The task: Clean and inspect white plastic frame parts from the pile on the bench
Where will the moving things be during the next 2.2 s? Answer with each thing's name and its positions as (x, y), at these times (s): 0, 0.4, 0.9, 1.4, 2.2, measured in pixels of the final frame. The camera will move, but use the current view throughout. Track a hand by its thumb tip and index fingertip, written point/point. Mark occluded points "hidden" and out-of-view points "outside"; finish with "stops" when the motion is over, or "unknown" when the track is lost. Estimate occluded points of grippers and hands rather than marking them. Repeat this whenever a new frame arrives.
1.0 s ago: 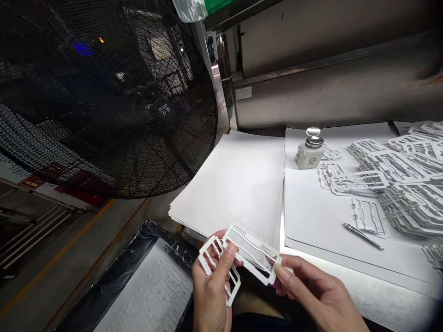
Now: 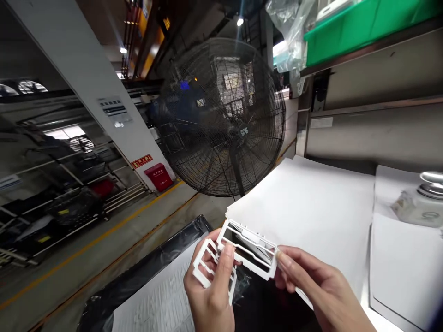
white plastic frame part: (248, 249) (224, 255) (210, 260) (204, 263) (180, 262)
white plastic frame part: (213, 268) (185, 281) (171, 291) (163, 296) (139, 297)
left hand: (230, 244)/(220, 233) (206, 253)/(200, 242) (190, 260)/(185, 244) (182, 264)/(177, 246) (155, 266)/(155, 251)
right hand: (279, 254)/(268, 263) (253, 254)/(248, 275) (238, 256)/(240, 285) (230, 258)/(230, 282) (205, 256)/(208, 284)

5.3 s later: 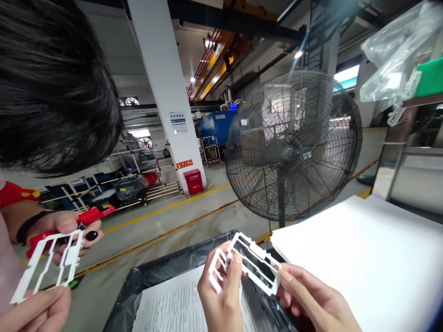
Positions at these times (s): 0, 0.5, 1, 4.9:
white plastic frame part: (222, 273) (221, 271) (219, 262) outside

